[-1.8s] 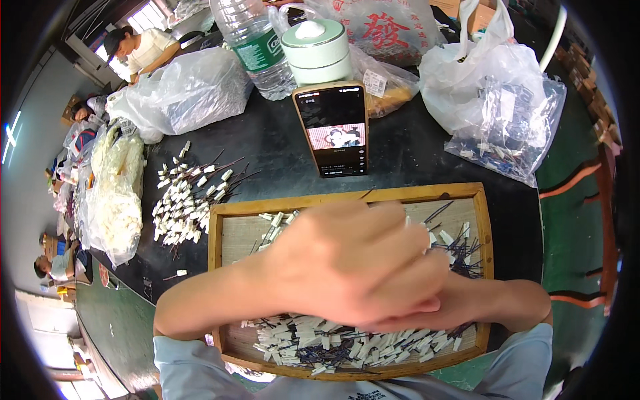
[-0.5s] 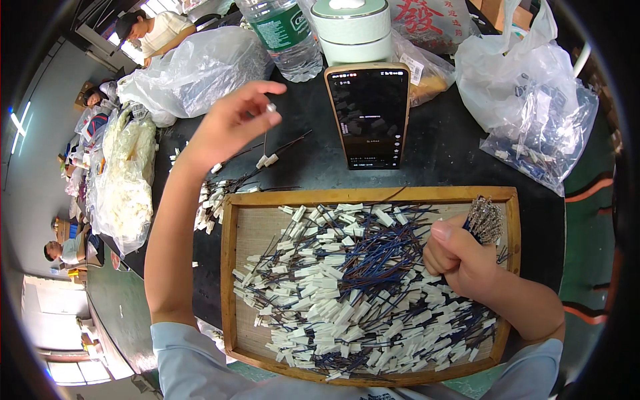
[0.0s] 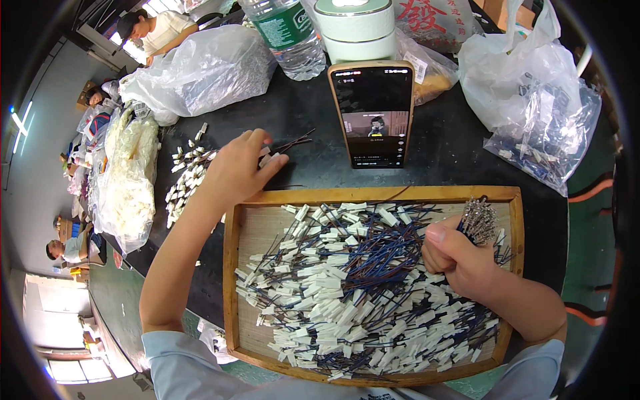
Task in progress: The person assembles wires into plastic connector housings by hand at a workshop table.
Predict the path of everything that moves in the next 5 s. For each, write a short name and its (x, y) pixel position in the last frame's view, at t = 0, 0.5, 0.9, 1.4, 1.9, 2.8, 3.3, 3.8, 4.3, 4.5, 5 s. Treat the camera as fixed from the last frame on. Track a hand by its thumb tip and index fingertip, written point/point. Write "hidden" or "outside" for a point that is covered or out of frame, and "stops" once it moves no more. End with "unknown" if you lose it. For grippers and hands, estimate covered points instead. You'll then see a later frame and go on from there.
bundle of blue wires with metal terminals: (474, 224) (475, 225) (471, 226) (472, 231) (467, 232) stops
bunch of brown wires with white connectors: (266, 151) (280, 124) (240, 155) (246, 162) (252, 154) (212, 131) (236, 149) (228, 154) (219, 150) (223, 157) (218, 140)
left hand: (279, 157)/(273, 143) (268, 147)/(268, 140) (245, 169)/(245, 166) (250, 186)/(252, 175) (247, 163)/(236, 157) (224, 137)/(226, 134) (233, 157)/(225, 152) (226, 159)/(218, 152) (217, 159)/(210, 157) (217, 167)/(209, 165) (223, 154)/(215, 154)
right hand: (430, 227)/(457, 262) (428, 231)/(454, 265) (425, 234)/(449, 266) (423, 240)/(442, 268) (418, 240)/(434, 267) (417, 242)/(432, 267) (415, 244)/(443, 268) (413, 243)/(444, 269) unknown

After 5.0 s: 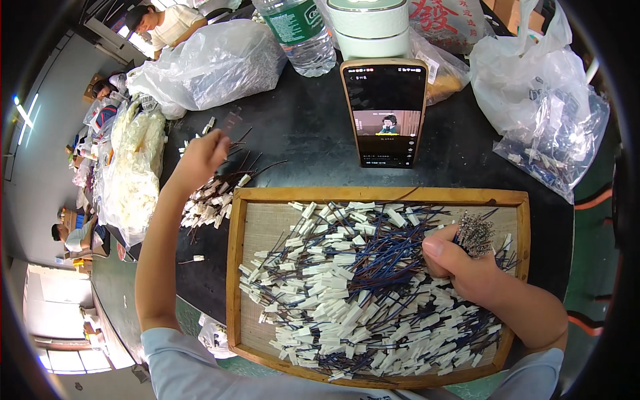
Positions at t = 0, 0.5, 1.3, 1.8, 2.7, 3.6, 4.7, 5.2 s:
bunch of brown wires with white connectors: (226, 133) (176, 153) (201, 143) (231, 143) (206, 147) (215, 151) (207, 122) (197, 123)
left hand: (231, 147)/(223, 148) (169, 138)/(180, 133) (203, 136)/(208, 144) (228, 145)/(220, 140) (203, 151)/(203, 146) (214, 162)/(205, 154) (205, 111)/(212, 114) (189, 109)/(200, 107)
right hand: (421, 242)/(443, 270) (426, 236)/(446, 268) (427, 235)/(452, 268) (424, 236)/(438, 265) (425, 238)/(439, 267) (422, 241)/(432, 263) (418, 240)/(451, 265) (419, 238)/(452, 266)

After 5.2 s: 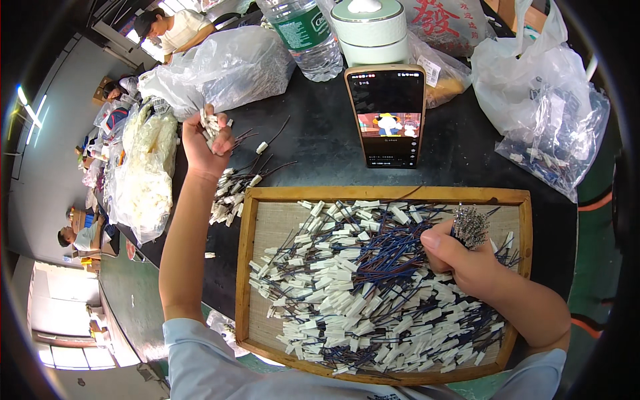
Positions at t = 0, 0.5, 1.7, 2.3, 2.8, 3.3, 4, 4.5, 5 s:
bunch of brown wires with white connectors: (209, 126) (216, 144) (202, 157) (224, 170) (223, 172) (231, 166) (226, 169) (220, 169) (230, 180)
left hand: (202, 112)/(212, 111) (212, 125)/(215, 131) (209, 133)/(210, 147) (227, 171)/(227, 162) (225, 180)/(223, 169) (224, 174)/(221, 166) (225, 177)/(219, 168) (218, 179)/(218, 177) (230, 186)/(227, 175)

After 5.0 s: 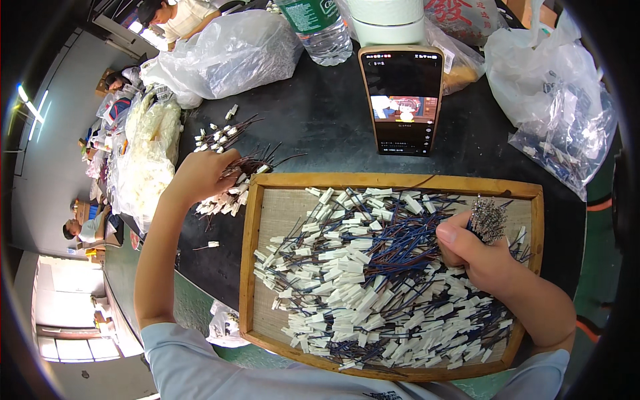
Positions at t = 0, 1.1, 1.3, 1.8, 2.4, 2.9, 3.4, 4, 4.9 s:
bunch of brown wires with white connectors: (236, 166) (201, 169) (199, 173) (195, 160) (194, 142) (217, 146) (213, 144) (226, 166) (224, 170)
left hand: (236, 173)/(233, 161) (189, 150)/(200, 149) (190, 152)/(198, 151) (196, 142)/(204, 145) (202, 127)/(207, 132) (221, 146)/(222, 135) (215, 147)/(217, 139) (229, 176)/(224, 165) (226, 176)/(224, 167)

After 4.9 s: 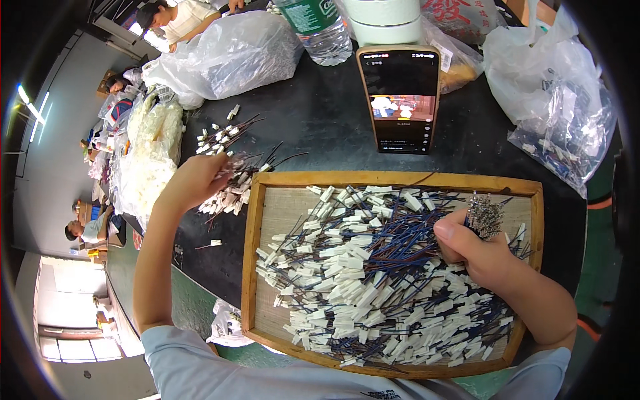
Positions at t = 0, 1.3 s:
bundle of blue wires with metal terminals: (481, 218) (476, 195)
bunch of brown wires with white connectors: (226, 169) (312, 164)
left hand: (228, 175)/(225, 166) (336, 161)/(350, 150)
right hand: (435, 226)/(464, 253) (450, 209)/(434, 206)

